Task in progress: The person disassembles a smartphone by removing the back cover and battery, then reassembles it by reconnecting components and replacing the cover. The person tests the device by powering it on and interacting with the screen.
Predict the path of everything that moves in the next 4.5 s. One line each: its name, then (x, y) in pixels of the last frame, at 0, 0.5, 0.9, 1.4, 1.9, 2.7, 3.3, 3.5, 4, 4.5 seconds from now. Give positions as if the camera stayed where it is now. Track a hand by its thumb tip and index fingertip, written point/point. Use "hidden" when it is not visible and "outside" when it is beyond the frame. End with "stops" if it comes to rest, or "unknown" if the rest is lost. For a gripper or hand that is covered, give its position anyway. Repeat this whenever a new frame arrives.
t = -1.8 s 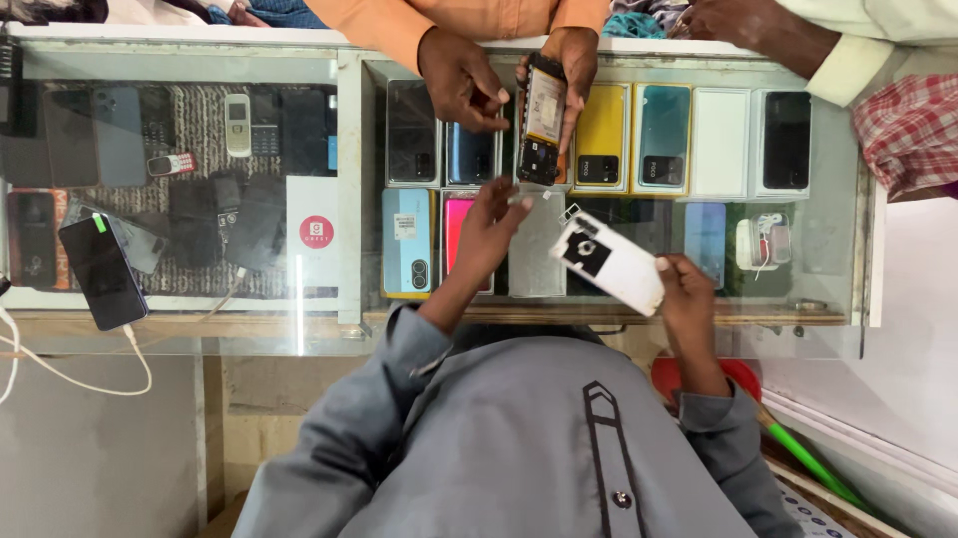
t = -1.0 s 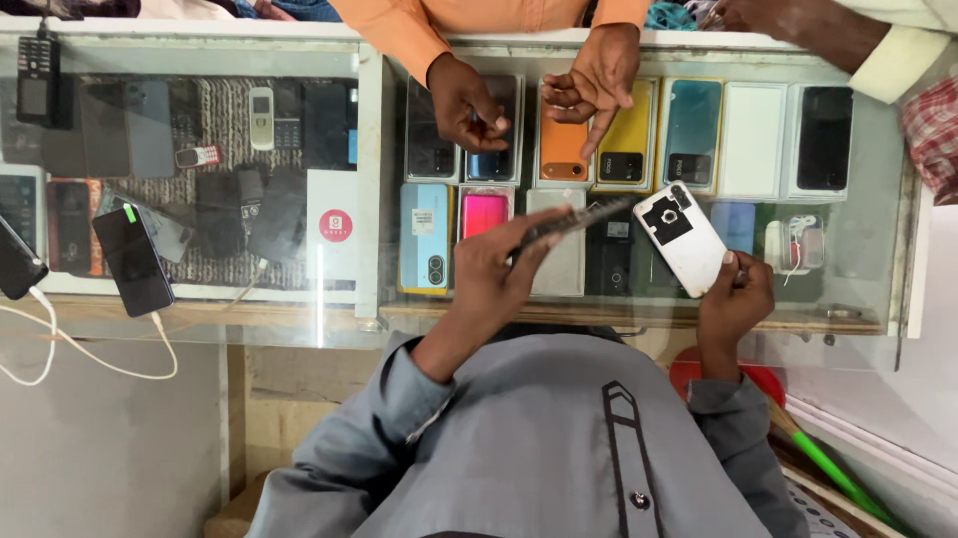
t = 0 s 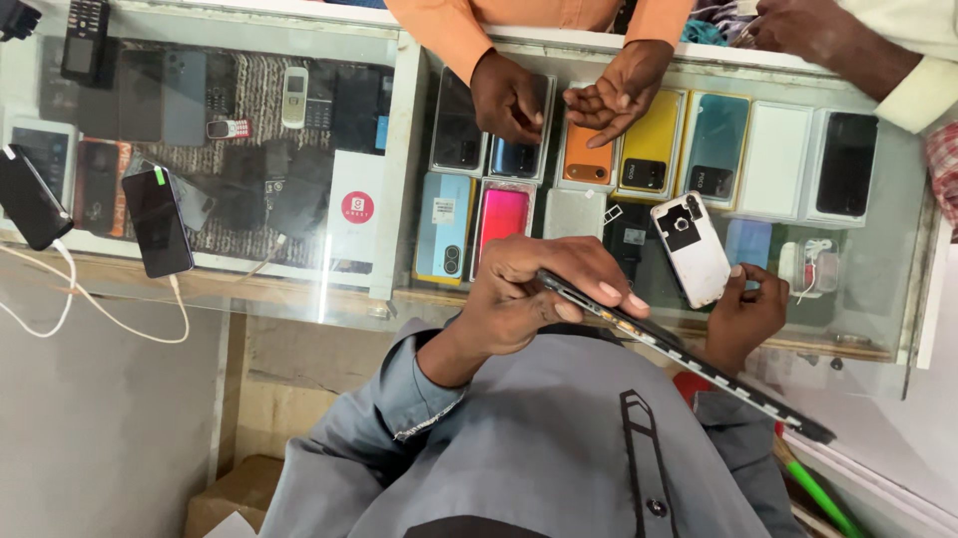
black smartphone body with battery: (681, 356) (565, 329) (562, 310) (575, 313) (579, 334) (616, 362) (625, 369) (625, 371) (630, 385) (642, 386)
blue Realme back cover with white inside: (693, 250) (683, 248) (694, 251) (749, 239) (786, 260) (763, 285) (797, 321) (842, 341) (837, 369) (838, 356)
left hand: (575, 320)/(607, 300) (522, 253)/(553, 255) (513, 246)/(527, 243) (536, 243)/(552, 241) (554, 256)/(566, 255) (650, 258)/(645, 272) (666, 285)/(660, 286) (662, 294)/(662, 283) (662, 320)/(677, 298) (665, 326)/(685, 302)
right hand: (737, 269)/(743, 269) (732, 267)/(736, 266) (672, 283)/(723, 255) (736, 284)/(809, 252) (752, 307)/(874, 287) (746, 332)/(841, 346) (745, 373)/(781, 348) (721, 396)/(757, 357) (707, 384)/(759, 367) (732, 360)/(775, 336)

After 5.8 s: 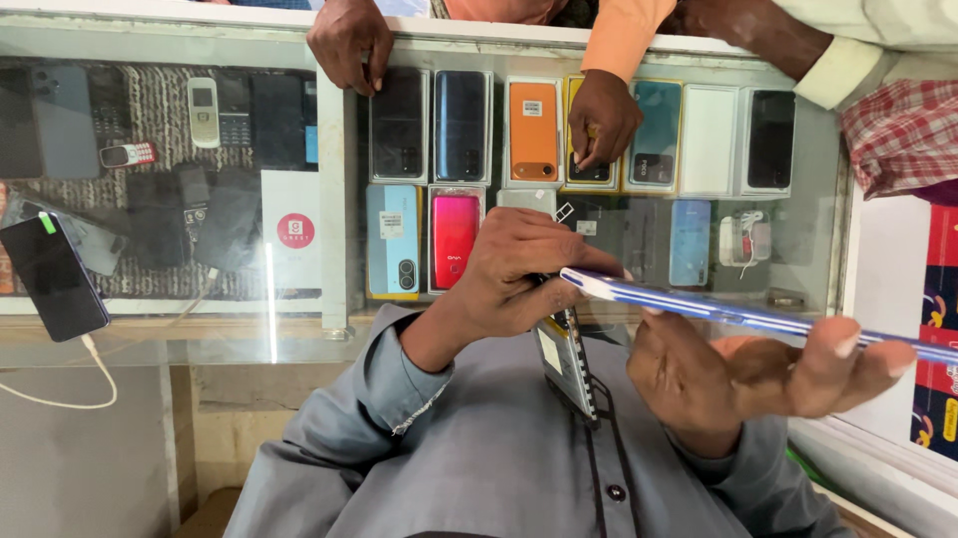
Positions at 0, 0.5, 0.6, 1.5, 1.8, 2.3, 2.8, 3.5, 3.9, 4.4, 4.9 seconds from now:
black smartphone body with battery: (566, 359) (554, 370) (555, 374) (590, 409) (581, 385) (585, 395) (586, 388) (591, 384) (586, 384) (524, 379) (516, 372)
left hand: (593, 291)/(608, 269) (589, 283)/(611, 264) (590, 279)/(609, 265) (631, 323)/(644, 284) (639, 334)/(651, 291) (636, 326)/(643, 286) (643, 333)/(651, 289) (646, 335)/(654, 285) (626, 308)/(645, 276) (671, 267)/(684, 301) (676, 282)/(670, 324)
right hand: (660, 316)/(682, 317) (758, 394)/(950, 484) (771, 383)/outside (775, 376)/(684, 306) (789, 382)/(689, 307) (792, 385)/(698, 306) (782, 372)/(697, 329) (792, 361)/(693, 300) (758, 311)/(698, 280) (735, 326)/(725, 291) (663, 285)/(668, 268)

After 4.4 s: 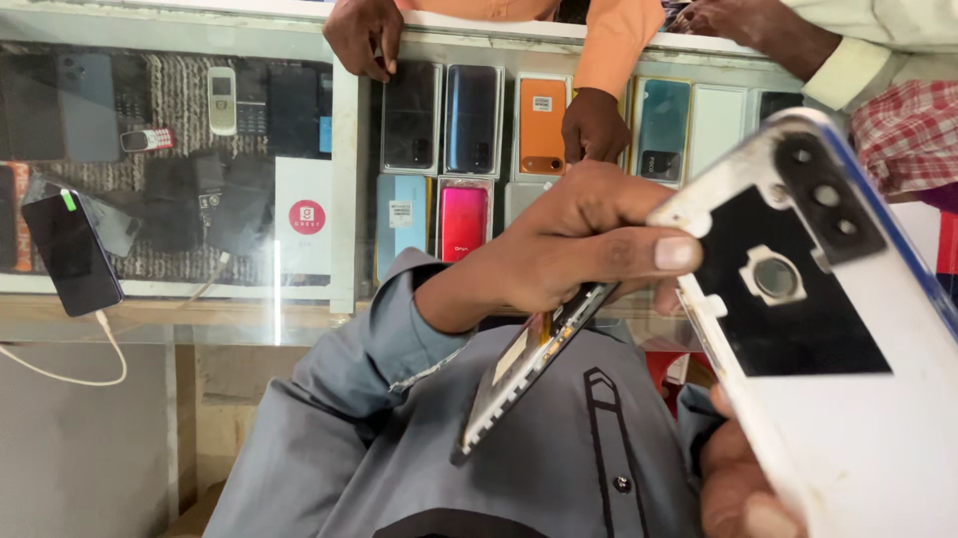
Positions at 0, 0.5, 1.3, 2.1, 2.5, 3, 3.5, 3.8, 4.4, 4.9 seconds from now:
black smartphone body with battery: (531, 359) (524, 351) (522, 352) (536, 328) (530, 315) (522, 333) (530, 336) (563, 332) (567, 333) (566, 275)
blue Realme back cover with white inside: hidden (770, 346) (735, 329) (746, 239) (668, 242) (647, 240) (620, 246) (629, 249) stops
left hand: (682, 249)/(694, 285) (688, 263)/(679, 308) (674, 251)/(673, 308) (646, 207)/(652, 238) (585, 169)/(569, 224) (544, 187)/(543, 244) (565, 187)/(547, 238) (614, 199)/(571, 235) (615, 212)/(571, 241) (505, 196)/(579, 174)
right hand: (743, 321)/(735, 287) (671, 282)/(677, 266) (695, 318)/(737, 304) (795, 293)/(877, 253) (676, 268)/(684, 251) (652, 263)/(654, 253) (668, 285)/(631, 285) (666, 297)/(624, 295) (588, 333)/(578, 315) (594, 263)/(571, 248)

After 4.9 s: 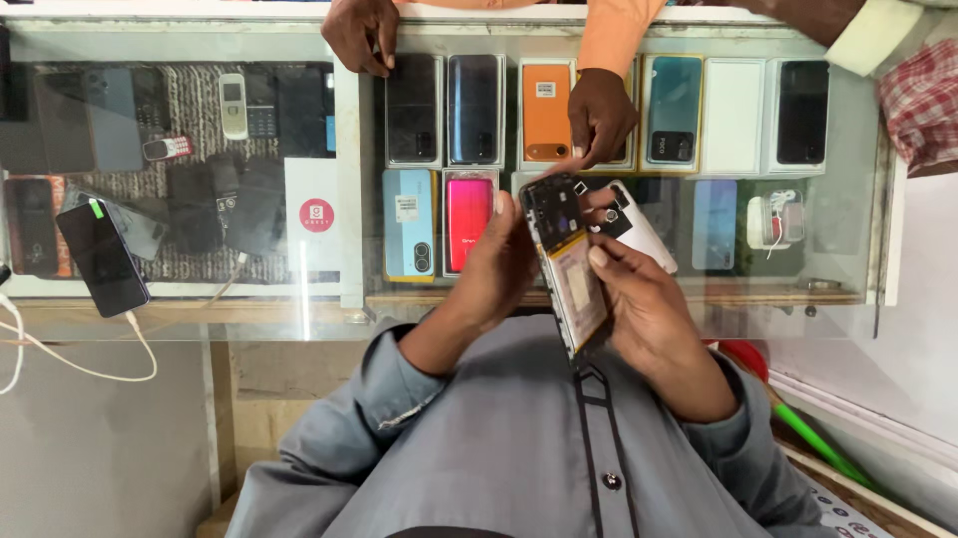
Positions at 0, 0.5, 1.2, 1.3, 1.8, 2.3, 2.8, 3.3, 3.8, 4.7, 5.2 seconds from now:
black smartphone body with battery: (567, 266) (491, 246) (522, 250) (529, 248) (530, 240) (534, 242) (545, 240) (547, 232) (584, 239) (602, 267) (613, 315)
blue Realme back cover with white inside: (632, 232) (622, 236) (611, 223) (589, 215) (533, 230) (536, 233) (546, 233) (550, 228) (589, 241) (609, 269) (612, 324)
left hand: (498, 189)/(575, 163) (423, 183)/(504, 167) (462, 191)/(533, 183) (469, 192)/(537, 184) (485, 188)/(535, 179) (508, 184)/(534, 169) (522, 188)/(544, 164) (514, 178)/(539, 172) (531, 206)/(548, 198) (561, 266)/(551, 242) (579, 333)/(584, 302)
right hand: (597, 253)/(575, 238) (619, 247)/(654, 214) (614, 245)/(620, 241) (597, 241)/(603, 235) (536, 266)/(544, 217) (534, 287)/(541, 221) (589, 242)/(577, 244) (607, 244)/(596, 243) (640, 259)/(640, 242) (667, 299)/(675, 265) (631, 361)/(594, 264)

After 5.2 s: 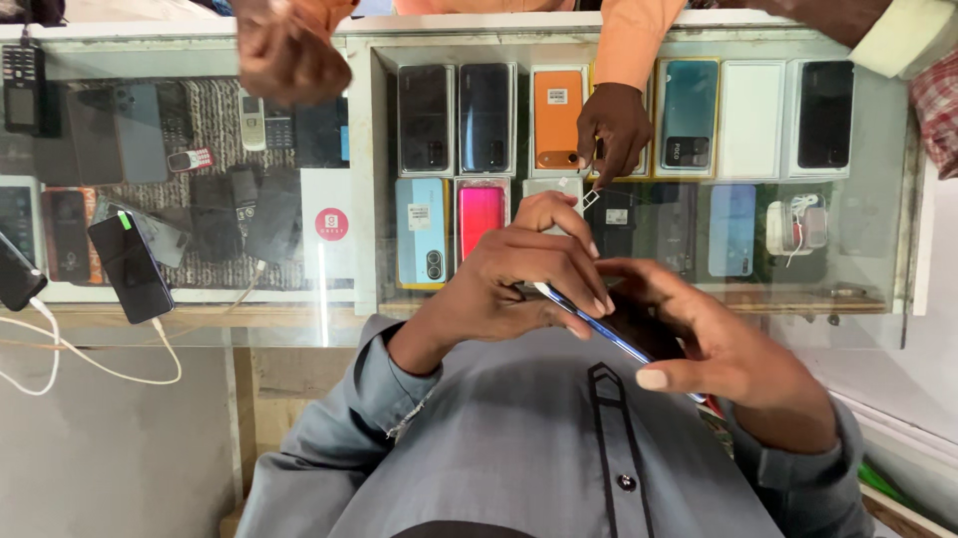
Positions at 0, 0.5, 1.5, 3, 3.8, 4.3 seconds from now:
black smartphone body with battery: (621, 326) (611, 234) (609, 253) (591, 246) (595, 272) (606, 276)
blue Realme back cover with white inside: (614, 339) (577, 249) (576, 258) (625, 245) (616, 280) (631, 286)
left hand: (586, 345)/(590, 314) (573, 242)/(583, 218) (563, 231)/(582, 219) (592, 261)/(580, 200) (611, 311)/(594, 205) (619, 323)/(593, 207)
right hand: (641, 373)/(604, 273) (587, 291)/(641, 207) (613, 262)/(639, 198) (627, 265)/(630, 219) (625, 277)/(624, 250) (634, 291)/(632, 197)

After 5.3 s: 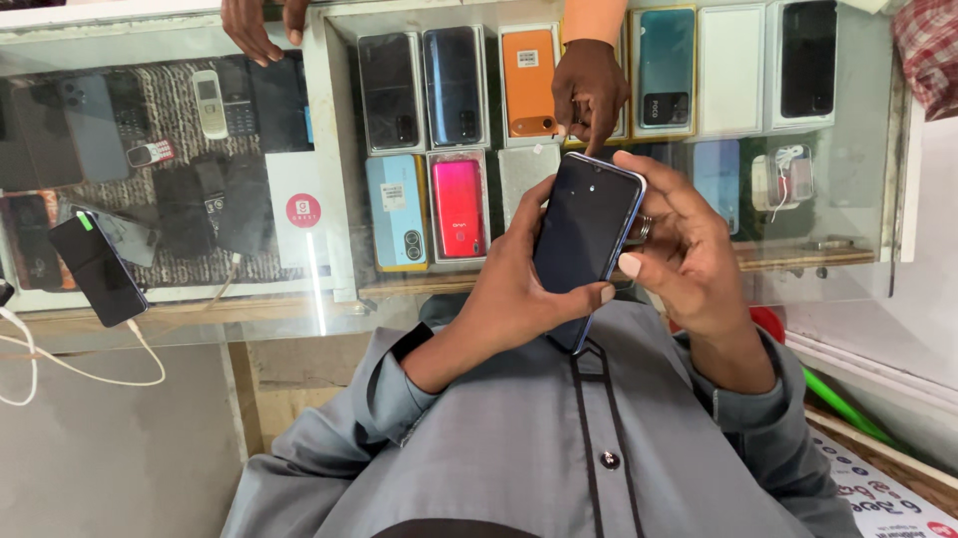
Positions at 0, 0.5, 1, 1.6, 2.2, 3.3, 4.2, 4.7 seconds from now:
black smartphone body with battery: (585, 247) (578, 237) (572, 203) (590, 208) (577, 234) (558, 244) stops
blue Realme back cover with white inside: (615, 251) hidden hidden (574, 214) (557, 240) (532, 255) stops
left hand: (607, 295)/(565, 174) (562, 251)/(547, 174) (528, 244)/(524, 154) (558, 247)/(557, 164) (552, 230)/(555, 140) (519, 245)/(548, 180) (529, 235)/(554, 179) (536, 259)/(555, 175)
right hand: (623, 258)/(625, 159) (613, 275)/(621, 175) (587, 288)/(602, 188) (573, 277)/(602, 168) (557, 317)/(582, 185) (532, 322)/(575, 194) stops

